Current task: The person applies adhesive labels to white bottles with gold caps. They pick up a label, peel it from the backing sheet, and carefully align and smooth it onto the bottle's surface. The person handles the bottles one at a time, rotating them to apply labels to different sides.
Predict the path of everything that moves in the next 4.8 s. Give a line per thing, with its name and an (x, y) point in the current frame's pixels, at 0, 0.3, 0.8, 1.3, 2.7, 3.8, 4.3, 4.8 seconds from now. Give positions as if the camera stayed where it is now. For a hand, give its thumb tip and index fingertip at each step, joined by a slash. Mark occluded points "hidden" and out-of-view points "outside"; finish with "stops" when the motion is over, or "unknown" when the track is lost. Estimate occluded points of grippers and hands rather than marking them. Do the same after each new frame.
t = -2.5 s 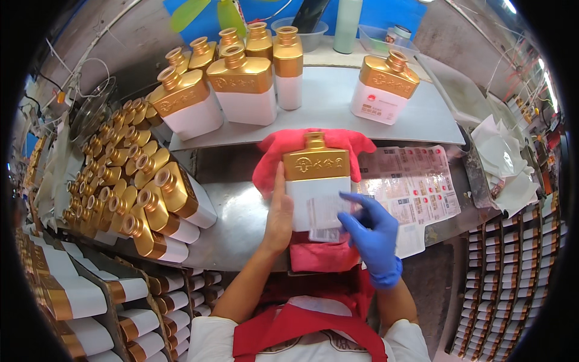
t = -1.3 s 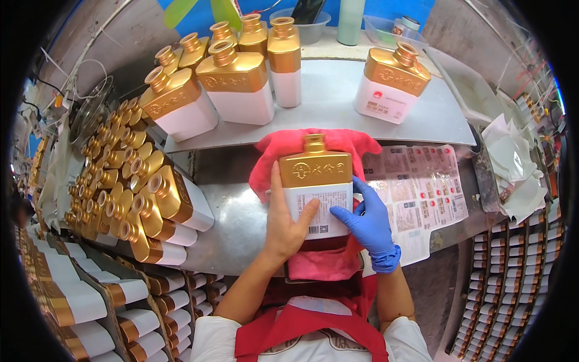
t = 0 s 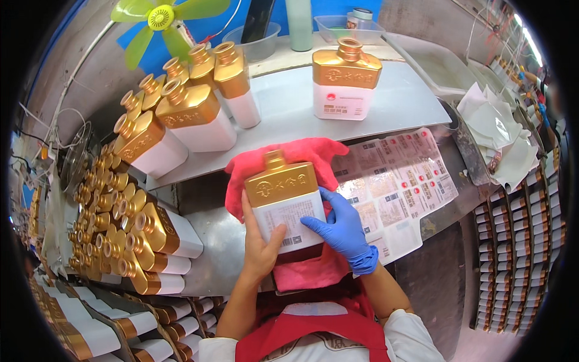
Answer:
red plastic scraper: hidden hidden (343, 259) hidden hidden (358, 227) (290, 224) (296, 265)
left hand: (283, 226)/(243, 192) (282, 227)/(243, 192) (267, 233)/(247, 202) (278, 228)/(249, 196) (277, 220)/(246, 190) (278, 224)/(247, 193) (286, 244)/(254, 200) (289, 258)/(255, 211)
right hand: (304, 221)/(319, 189) (310, 216)/(316, 193) (328, 217)/(322, 209) (311, 223)/(323, 200) (310, 219)/(323, 193) (352, 191)/(342, 183) (293, 226)/(284, 212) (296, 270)/(288, 257)

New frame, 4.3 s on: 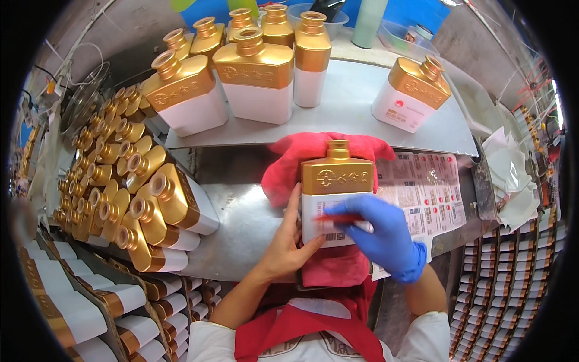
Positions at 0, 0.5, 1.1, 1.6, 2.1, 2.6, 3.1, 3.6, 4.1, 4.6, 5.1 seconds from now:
white bottle with gold top: (337, 196) (337, 197) (335, 196) (333, 196) (332, 196) (332, 200) (332, 200) (365, 206) (329, 207) (325, 211) (328, 212)
red plastic scraper: (338, 218) (325, 261) (336, 226) (354, 183) (346, 199) (361, 245) (314, 277) (387, 259) (360, 249) (354, 251) (360, 247)
left hand: (323, 238)/(297, 185) (316, 251)/(296, 197) (313, 250)/(295, 197) (316, 248)/(294, 195) (307, 246)/(294, 196) (324, 244)/(292, 193) (317, 241)/(280, 202) (336, 247)/(358, 225) (294, 258)/(312, 228) (291, 259)/(305, 230) (306, 257)/(307, 233)
right hand: (345, 221)/(342, 206) (329, 266)/(329, 253) (339, 224)/(351, 210) (363, 196)/(364, 188) (357, 220)/(351, 210) (368, 261)/(362, 257) (331, 288)/(324, 277) (384, 228)/(387, 214) (352, 220)/(355, 202) stops

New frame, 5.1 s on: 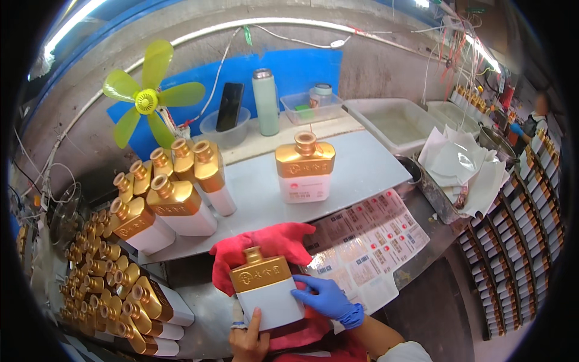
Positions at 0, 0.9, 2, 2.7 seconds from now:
red plastic scraper: (311, 310) (335, 167) (424, 258) (436, 306)
left hand: (266, 329)/(256, 311) (272, 238)/(267, 216) (250, 218)/(240, 185) (207, 300)/(202, 287)
right hand: (293, 293)/(294, 278) (303, 149)/(301, 131) (403, 238)/(400, 234) (437, 282)/(426, 284)

